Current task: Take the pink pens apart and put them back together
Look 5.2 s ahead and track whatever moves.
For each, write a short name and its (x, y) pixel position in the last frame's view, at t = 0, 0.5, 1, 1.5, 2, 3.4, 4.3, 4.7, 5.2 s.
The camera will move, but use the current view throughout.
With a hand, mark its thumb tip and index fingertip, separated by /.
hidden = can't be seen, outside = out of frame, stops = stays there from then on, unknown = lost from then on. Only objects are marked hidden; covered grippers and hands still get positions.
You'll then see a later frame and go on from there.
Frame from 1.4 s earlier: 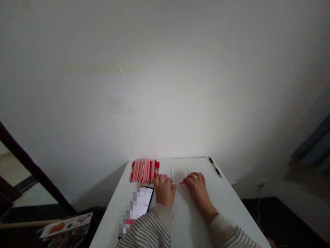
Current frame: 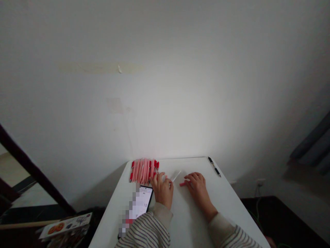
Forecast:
white ink refill: (176, 178) (179, 182) (184, 178) (186, 177) (186, 178) (183, 179) (183, 180) (184, 180) (187, 179)
left hand: (170, 182)/(172, 182) (174, 182)/(176, 182) (171, 181)/(171, 179) (169, 182)/(169, 180) (169, 179)/(171, 180) (171, 179)/(174, 180) (173, 180)/(175, 180) (172, 179)/(173, 176) (168, 180)/(165, 179)

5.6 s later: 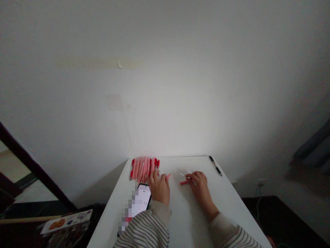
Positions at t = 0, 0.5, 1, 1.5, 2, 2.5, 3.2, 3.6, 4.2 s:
pink pen upper barrel: (185, 183) (185, 183) (185, 183) (185, 183) (185, 183) (185, 183) (185, 183) (185, 182) (193, 174)
pink pen lower barrel with tip: (167, 178) (169, 176) (170, 176) (171, 178) (174, 181) (175, 181) (174, 180) (173, 179) (172, 178)
white ink refill: (188, 176) (186, 177) (185, 177) (182, 179) (180, 180) (181, 179) (181, 179) (180, 177) (178, 176)
left hand: (166, 177)/(166, 176) (169, 176)/(170, 174) (169, 177)/(170, 174) (171, 178)/(172, 176) (176, 180)/(177, 179) (176, 179)/(176, 178) (176, 179)/(176, 178) (173, 178)/(174, 177) (173, 177)/(173, 177)
right hand: (187, 178)/(185, 177) (187, 179)/(185, 177) (187, 179)/(185, 178) (186, 180)/(183, 179) (185, 180)/(182, 177) (188, 177)/(186, 176) (188, 177)/(186, 175) (189, 180)/(187, 177) (196, 174)/(193, 173)

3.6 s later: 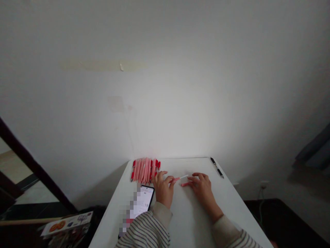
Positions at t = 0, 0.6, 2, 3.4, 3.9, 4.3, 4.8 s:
pink pen upper barrel: (186, 184) (194, 176) (187, 180) stops
right hand: (190, 182)/(188, 178) (197, 175)/(194, 175) (188, 180)/(187, 179) (189, 179)/(186, 178) (187, 181)/(187, 176) (188, 179)/(186, 178) (190, 178)/(188, 178)

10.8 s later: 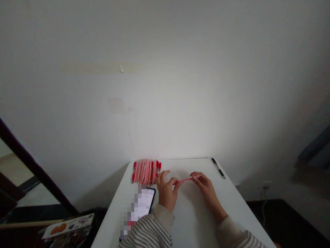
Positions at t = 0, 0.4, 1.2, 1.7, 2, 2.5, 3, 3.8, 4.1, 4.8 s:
pink pen upper barrel: (192, 178) (202, 175) (204, 180) (204, 180) (204, 180) (204, 179) (205, 178) (197, 176) (189, 184) (189, 183)
pink pen lower barrel with tip: (180, 181) (191, 182) (194, 187) (193, 187) (193, 186) (193, 187) (194, 187) (192, 170) (181, 180) (177, 181)
left hand: (179, 182)/(179, 182) (183, 189)/(183, 178) (191, 201)/(188, 185) stops
right hand: (194, 177)/(193, 177) (207, 171)/(202, 171) (212, 173)/(210, 178) (211, 172)/(209, 178) (211, 172)/(210, 178) (210, 172)/(208, 177) (213, 170)/(208, 176) (194, 180)/(196, 170) (188, 186)/(186, 182) (192, 185)/(188, 182)

